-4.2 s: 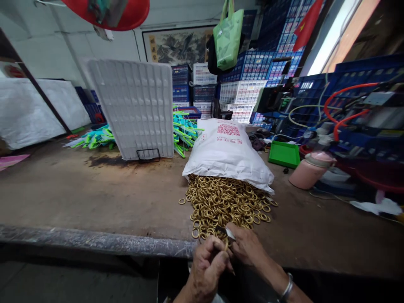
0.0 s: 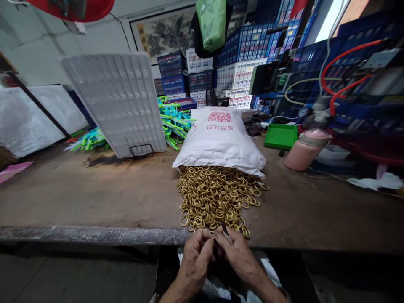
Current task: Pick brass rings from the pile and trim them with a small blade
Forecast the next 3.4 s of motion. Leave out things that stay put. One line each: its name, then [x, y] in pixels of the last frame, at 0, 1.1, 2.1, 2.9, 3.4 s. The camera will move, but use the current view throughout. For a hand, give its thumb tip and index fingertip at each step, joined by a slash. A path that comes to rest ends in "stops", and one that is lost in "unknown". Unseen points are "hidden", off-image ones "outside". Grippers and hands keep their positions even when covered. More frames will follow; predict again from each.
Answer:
small blade with white handle: [227, 235] [248, 225] [254, 212] [236, 199] [233, 193]
brass ring: [211, 237] [224, 252] [219, 256] hidden hidden
left hand: [214, 238]/[216, 249] [221, 253]/[220, 261] [226, 232]/[223, 244] [223, 224]/[220, 233] [225, 220]/[222, 230]
right hand: [214, 230]/[216, 244] [251, 229]/[243, 226] [249, 212]/[249, 214] [246, 202]/[240, 203] [237, 195]/[236, 200]

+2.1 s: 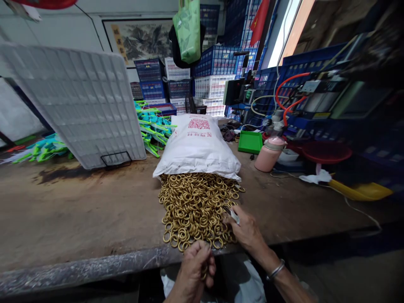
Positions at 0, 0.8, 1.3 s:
small blade with white handle: [234, 216] [218, 206] [215, 199]
left hand: [210, 243]/[209, 256] [207, 235]/[205, 244] [209, 231]/[207, 241]
right hand: [230, 216]/[230, 219] [227, 207]/[222, 208] [218, 202]/[218, 207]

